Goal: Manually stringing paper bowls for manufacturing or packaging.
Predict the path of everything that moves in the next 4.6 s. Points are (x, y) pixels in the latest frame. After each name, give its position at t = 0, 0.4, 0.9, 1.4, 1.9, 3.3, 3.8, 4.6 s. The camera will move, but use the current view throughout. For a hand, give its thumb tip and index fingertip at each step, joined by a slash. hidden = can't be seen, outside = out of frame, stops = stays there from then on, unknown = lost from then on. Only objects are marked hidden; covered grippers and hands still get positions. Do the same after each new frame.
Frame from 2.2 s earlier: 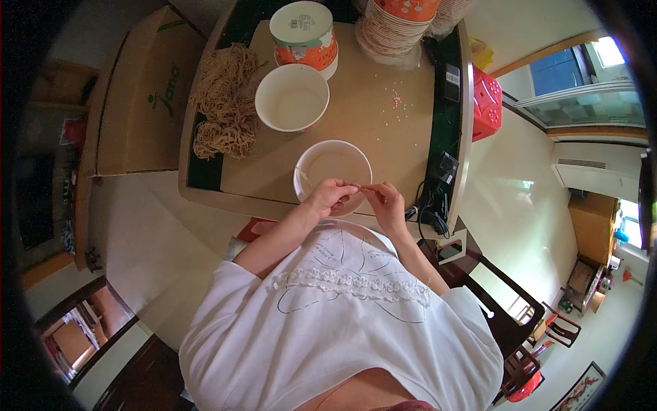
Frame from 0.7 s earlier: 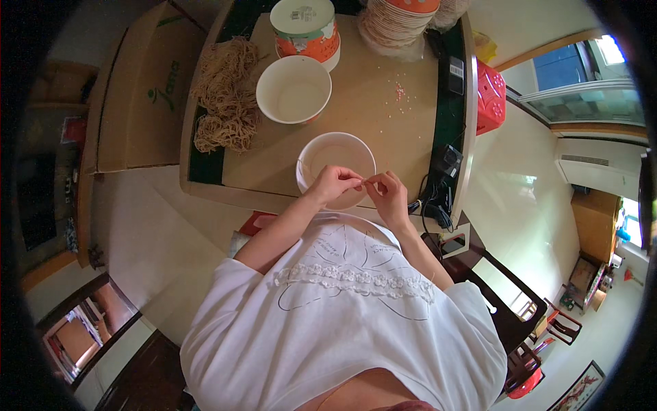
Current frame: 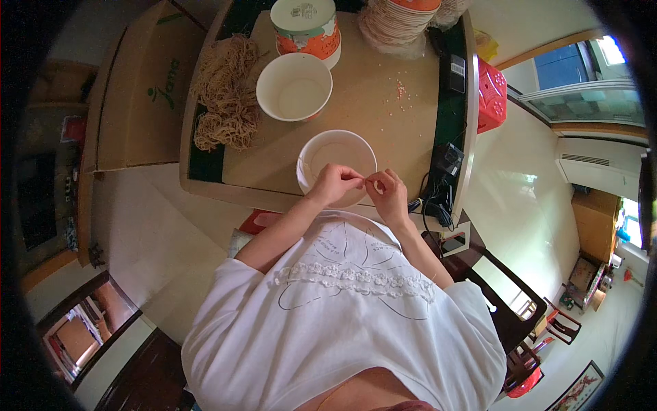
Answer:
left hand: (359, 183)/(361, 181) (358, 177)/(357, 178) (358, 180)/(357, 179) (356, 176)/(355, 177) (358, 174)/(356, 178) (354, 171)/(353, 171) (353, 171)/(351, 172) (355, 181)/(351, 183)

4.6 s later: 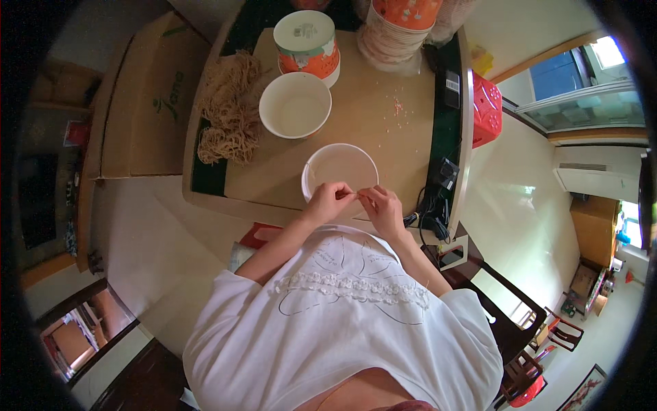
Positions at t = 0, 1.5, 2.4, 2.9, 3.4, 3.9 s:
orange and green paper bowl with white inside: (340, 178) (346, 177) outside outside outside outside
orange and green paper bowl with white inside: (295, 106) (295, 106) (295, 106) (295, 106) (311, 119) (356, 169)
short tan twine string: (356, 194) (401, 170) hidden hidden hidden hidden
left hand: (353, 196)/(349, 198) (409, 169)/(401, 174) (430, 25)/(430, 19) (400, 84)/(408, 74) (283, 132)/(278, 122) (252, 148)/(252, 149)
right hand: (363, 199)/(363, 195) (393, 168)/(396, 163) outside outside (379, 80)/(383, 63) (390, 166)/(395, 148)

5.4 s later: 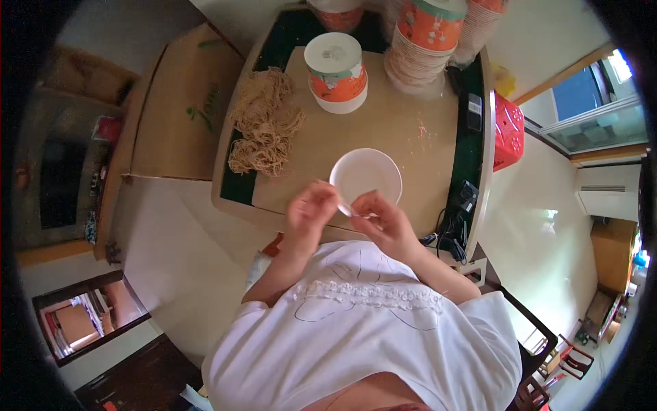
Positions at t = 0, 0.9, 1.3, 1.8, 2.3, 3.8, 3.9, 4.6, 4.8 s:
orange and green paper bowl with white inside: (365, 182) (365, 182) (364, 183) (353, 182) (359, 182) (350, 192) (350, 195) (368, 182) (365, 179)
short tan twine string: (345, 207) (398, 205) (398, 190) (390, 184) (374, 187) (383, 199) (383, 200) (402, 192) (400, 193)
left hand: (337, 202)/(336, 198) (392, 205)/(391, 203) (396, 184)/(391, 193) (381, 207)/(377, 176) (367, 193)/(366, 180) (375, 187)/(376, 183) (373, 185)/(374, 183) (390, 186)/(392, 173) (397, 186)/(397, 184)
right hand: (352, 216)/(350, 210) (400, 209)/(402, 206) (402, 192)/(402, 191) (388, 179)/(389, 174) (379, 182)/(381, 177) (387, 189)/(388, 181) (388, 191)/(389, 182) (406, 180)/(403, 181) (408, 180)/(400, 185)

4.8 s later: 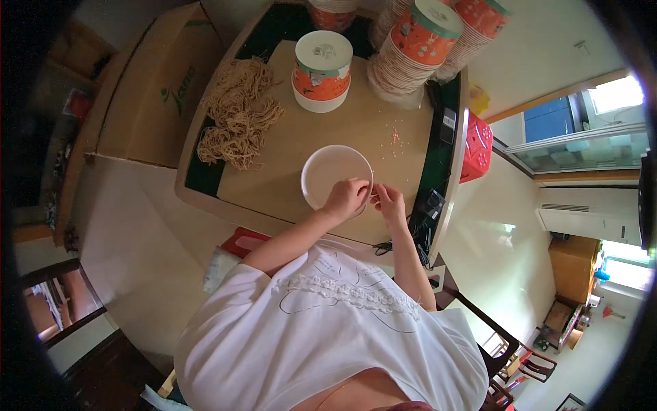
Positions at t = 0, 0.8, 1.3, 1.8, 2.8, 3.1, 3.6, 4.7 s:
orange and green paper bowl with white inside: (337, 180) (334, 186) (333, 188) (336, 195) (325, 201) (327, 198) (324, 187) (325, 185)
short tan twine string: (370, 196) (367, 193) (361, 192) (353, 191) (341, 207) (335, 202) stops
left hand: (367, 189)/(367, 188) (361, 189)/(363, 183) (352, 191)/(351, 180) (335, 195)/(334, 196) (339, 204)/(340, 208) (320, 189)/(320, 194) (324, 195)/(323, 190) (345, 212)/(338, 207)
right hand: (378, 184)/(369, 189) (369, 191)/(367, 190) (365, 196)/(366, 191) (368, 189)/(373, 194) (352, 208)/(348, 203) (348, 203)/(350, 202) stops

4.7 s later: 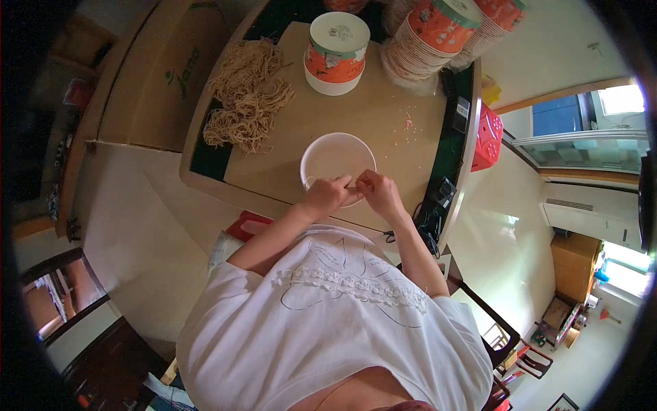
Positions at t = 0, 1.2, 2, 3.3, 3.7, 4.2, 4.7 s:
orange and green paper bowl with white inside: (338, 170) (338, 173) (332, 175) (331, 175) (329, 175) stops
left hand: (358, 198)/(351, 192) (355, 188)/(354, 192) (348, 187)/(350, 187) stops

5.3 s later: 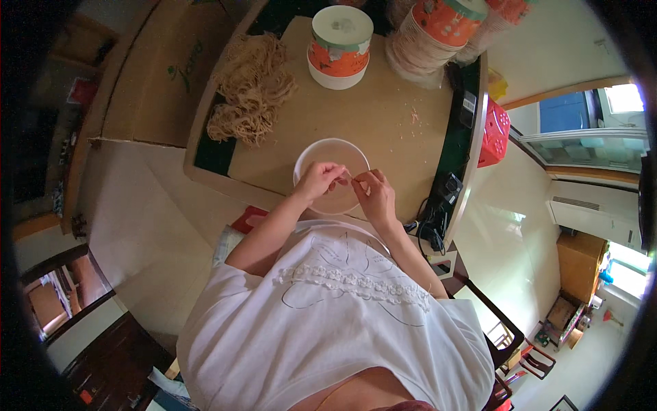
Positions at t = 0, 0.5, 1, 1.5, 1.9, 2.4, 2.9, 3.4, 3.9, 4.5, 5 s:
orange and green paper bowl with white inside: (332, 176) (332, 175) (332, 176) (332, 176) (327, 182) (326, 178) (322, 176) (323, 178) (323, 175) (350, 177) (342, 182)
short tan twine string: (350, 177) (350, 179) (350, 180) (349, 182) (347, 180) (348, 177) (354, 190) (354, 196) (355, 174) (307, 190) (384, 227)
left hand: (345, 172)/(348, 176) (347, 173)/(345, 176) (346, 174)/(344, 177) (346, 174)/(344, 174) (342, 170)/(339, 172) (343, 172)/(340, 164) (351, 187)/(352, 173) (353, 184)/(352, 172) (353, 203)/(356, 194) (292, 164)/(290, 156) (371, 221)/(360, 218)
right hand: (355, 184)/(359, 181) (353, 185)/(357, 182) (354, 186)/(357, 183) (355, 186)/(357, 186) (353, 183)/(357, 185) (355, 187)/(356, 183) (356, 197)/(357, 194) (356, 201)/(357, 198) (368, 170)/(364, 155) (373, 203)/(394, 177) (366, 168)/(361, 161)

